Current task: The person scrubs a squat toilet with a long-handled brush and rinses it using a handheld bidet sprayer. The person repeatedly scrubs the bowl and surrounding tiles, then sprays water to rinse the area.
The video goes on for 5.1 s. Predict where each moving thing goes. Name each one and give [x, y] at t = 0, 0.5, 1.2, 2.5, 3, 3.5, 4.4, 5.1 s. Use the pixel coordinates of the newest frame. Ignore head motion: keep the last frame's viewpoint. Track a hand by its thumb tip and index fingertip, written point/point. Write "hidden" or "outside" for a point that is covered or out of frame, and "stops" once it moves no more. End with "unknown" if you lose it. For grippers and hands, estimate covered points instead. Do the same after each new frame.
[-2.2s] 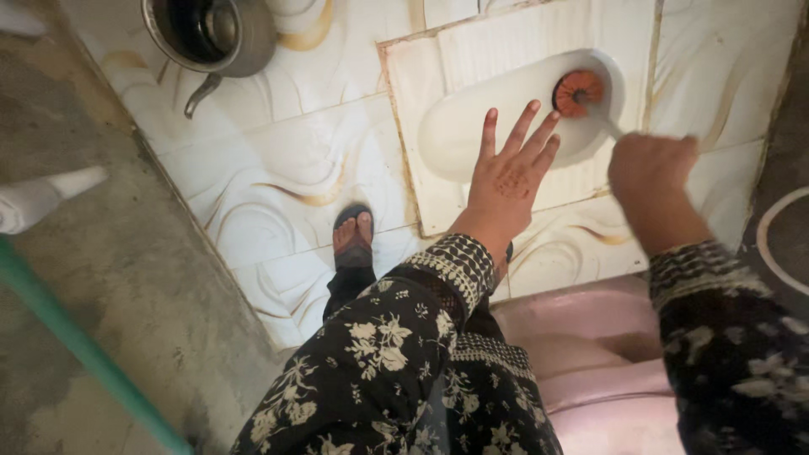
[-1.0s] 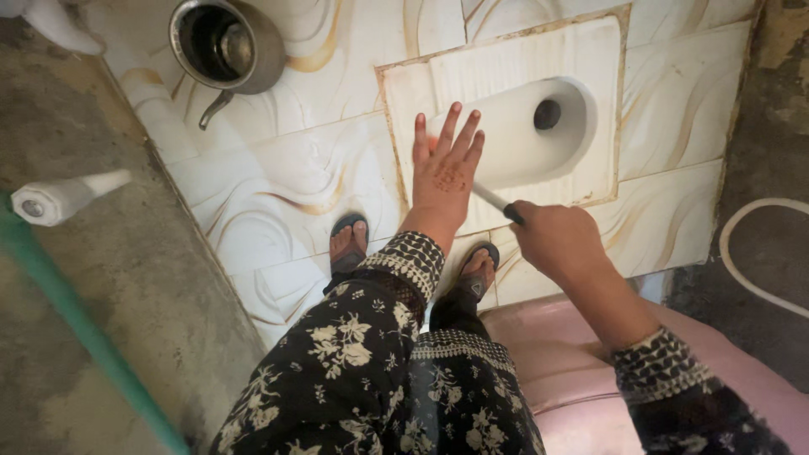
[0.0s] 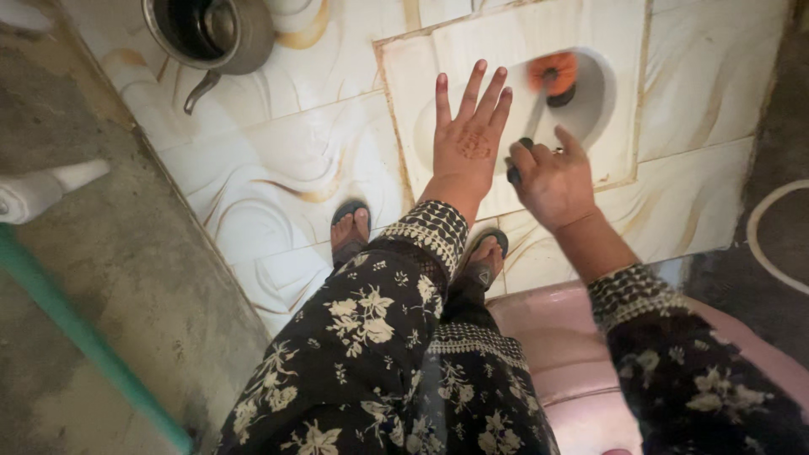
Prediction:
toilet brush with orange bristles: [536, 116] [570, 112] [573, 111] [620, 88] [579, 130] [664, 161] hidden hidden
left hand: [477, 137]/[509, 89] [464, 140]/[509, 86] [468, 140]/[512, 89] [491, 129]/[546, 79] [499, 140]/[538, 96] [602, 197]/[671, 150] unknown
right hand: [513, 162]/[517, 156] [542, 166]/[545, 168] [553, 155]/[559, 159] [659, 77]/[665, 77] [602, 116]/[620, 120] [664, 208]/[709, 194] unknown

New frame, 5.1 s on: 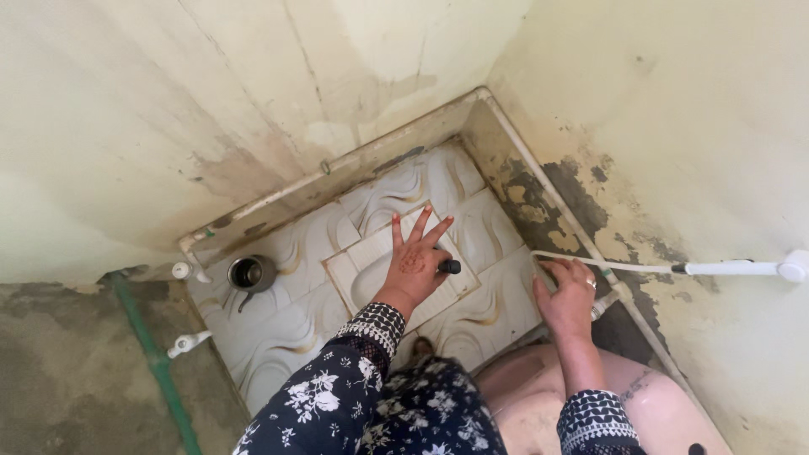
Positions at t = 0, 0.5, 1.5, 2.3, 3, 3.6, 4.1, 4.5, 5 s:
toilet brush with orange bristles: [444, 264] [458, 255] [647, 260] [724, 259] [731, 260] [736, 259] [683, 245] [640, 243] [553, 252]
white handheld bidet sprayer: [752, 268] [752, 268] [752, 268] [751, 264] [739, 267] [747, 272] [689, 271] [632, 261] [585, 261]
left hand: [443, 278]/[447, 270] [458, 268]/[462, 258] [639, 271]/[649, 264] [750, 273]/[750, 269] [760, 270]/[755, 269] [766, 267]/[754, 270] [705, 255]/[702, 257] [637, 255]/[642, 244] [559, 267]/[552, 257]
right hand: [536, 280]/[543, 265] [586, 280]/[597, 269] [714, 274]/[734, 267] [740, 264]/[751, 272] [732, 262]/[734, 266] [735, 264]/[741, 265] [676, 270]/[681, 269] [624, 260]/[624, 255] [577, 266]/[575, 253]

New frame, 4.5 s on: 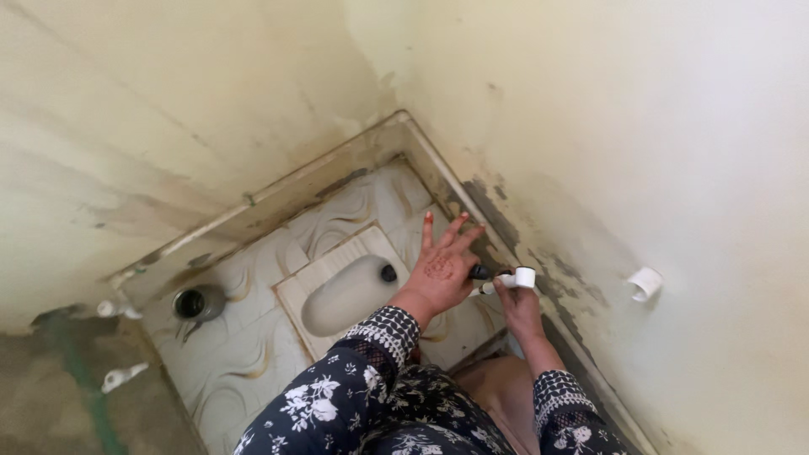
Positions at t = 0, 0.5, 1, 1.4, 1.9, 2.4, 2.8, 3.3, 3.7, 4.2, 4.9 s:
toilet brush with orange bristles: [470, 270] [394, 283] [331, 325] [311, 345] [317, 355] [327, 389] [329, 377] [319, 342] [326, 325] [326, 320] [320, 293]
white handheld bidet sprayer: [509, 281] [465, 284] [423, 308] [401, 325] [393, 328] [391, 362] [380, 356] [374, 322] [379, 307] [385, 304] [386, 278]
left hand: [467, 282]/[472, 271] [399, 297]/[393, 288] [332, 337]/[331, 328] [309, 355]/[309, 349] [317, 363]/[320, 356] [326, 391]/[331, 387] [329, 382]/[333, 379] [327, 350]/[330, 350] [335, 334]/[337, 333] [339, 332]/[339, 321] [327, 304]/[327, 295]
right hand: [497, 281]/[502, 276] [454, 289]/[456, 276] [411, 314]/[414, 302] [390, 333]/[392, 327] [382, 337]/[393, 338] [383, 375]/[391, 369] [371, 368]/[380, 359] [368, 332]/[377, 320] [371, 318]/[385, 312] [381, 310]/[392, 308] [386, 285]/[399, 279]

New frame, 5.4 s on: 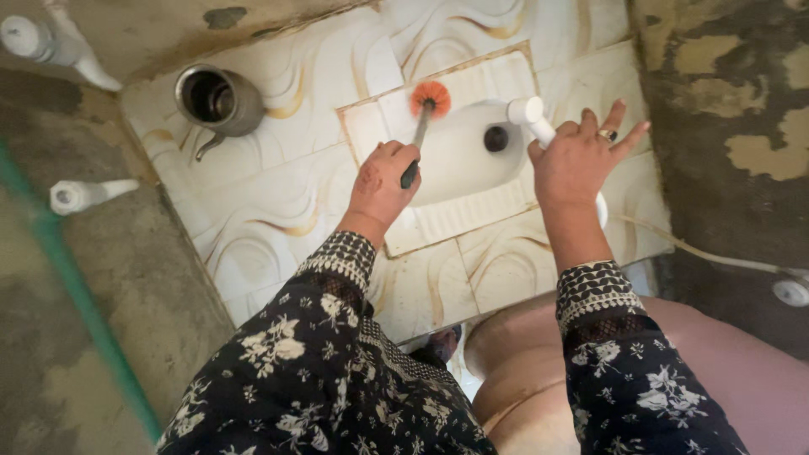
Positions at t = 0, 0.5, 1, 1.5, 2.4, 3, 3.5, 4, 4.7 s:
toilet brush with orange bristles: [420, 134] [446, 133] [429, 136] [364, 133] [349, 149] [387, 131] [407, 147] [388, 168] [425, 158]
white handheld bidet sprayer: [542, 130] [542, 125] [517, 110] [510, 110] [490, 113] [479, 104] [503, 105] [508, 110] [509, 106]
left hand: [414, 170]/[415, 159] [439, 167]/[443, 157] [425, 169]/[426, 157] [365, 179]/[364, 164] [351, 188]/[347, 175] [396, 161]/[394, 151] [418, 185]/[417, 178] [399, 208]/[401, 202] [429, 207]/[429, 208]
right hand: [538, 147]/[565, 142] [543, 141]/[561, 140] [522, 129]/[541, 126] [512, 131]/[533, 129] [495, 131]/[512, 125] [483, 122]/[502, 115] [506, 122]/[525, 120] [511, 125]/[528, 124] [517, 124]/[534, 122]

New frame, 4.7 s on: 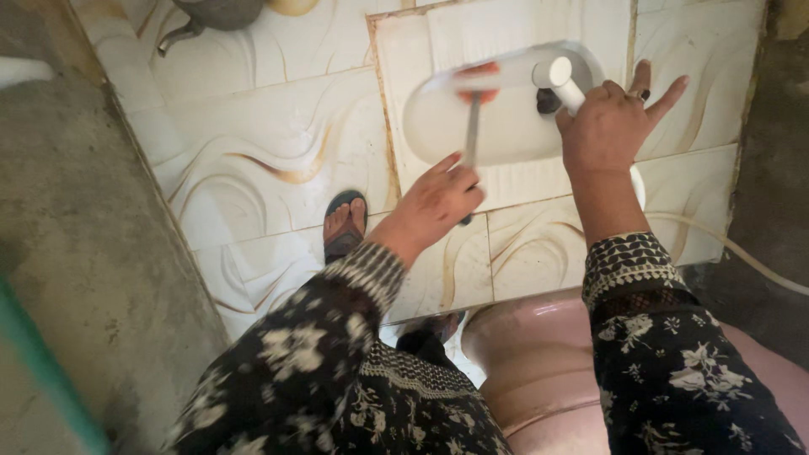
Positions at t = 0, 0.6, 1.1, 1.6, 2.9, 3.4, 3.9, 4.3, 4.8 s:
toilet brush with orange bristles: [471, 143] [467, 140] [460, 136] [450, 106] [535, 101] [550, 100] [539, 124] [550, 135] [549, 112]
white handheld bidet sprayer: [570, 94] [568, 100] [549, 105] [584, 105] [600, 110] [607, 114] stops
left hand: [465, 200]/[466, 202] [467, 199]/[468, 201] [480, 179]/[482, 183] [465, 105]/[455, 96] [561, 85]/[553, 61] [557, 105]/[570, 16] [544, 116]/[542, 29] [545, 148]/[570, 85] [536, 148]/[590, 114]
right hand: [574, 116]/[595, 118] [565, 119]/[584, 117] [551, 123]/[573, 120] [588, 128]/[613, 138] [598, 134]/[632, 143] [607, 136]/[634, 147] [602, 138]/[639, 151] [598, 136]/[636, 144] [601, 137]/[634, 153]

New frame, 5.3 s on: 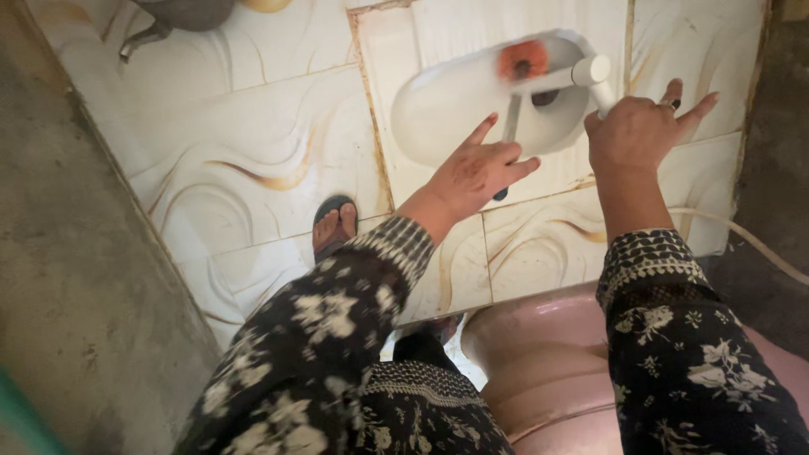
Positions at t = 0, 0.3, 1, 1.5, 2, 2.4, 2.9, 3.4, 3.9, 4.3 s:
toilet brush with orange bristles: [512, 120] [541, 117] [526, 113] [519, 129] [508, 128] [537, 138] [470, 154] [456, 164] [512, 115] [542, 126]
white handheld bidet sprayer: [603, 94] [608, 89] [607, 91] [597, 96] [593, 100] [598, 99] [591, 104] [544, 99] [585, 99] [632, 101]
left hand: [498, 170]/[532, 164] [536, 164]/[553, 167] [513, 167]/[539, 163] [512, 175]/[541, 157] [495, 131]/[512, 105] [519, 176]/[544, 158] [484, 227]/[501, 208] [489, 230]/[513, 205] [489, 159]/[525, 148] [527, 175]/[538, 179]
right hand: [600, 116]/[630, 132] [611, 110]/[635, 129] [602, 115]/[632, 136] [592, 121]/[627, 135] [590, 125]/[622, 139] [593, 126]/[625, 134] [587, 127]/[615, 143] [544, 122]/[566, 125] [582, 120]/[608, 136] [630, 124]/[646, 144]

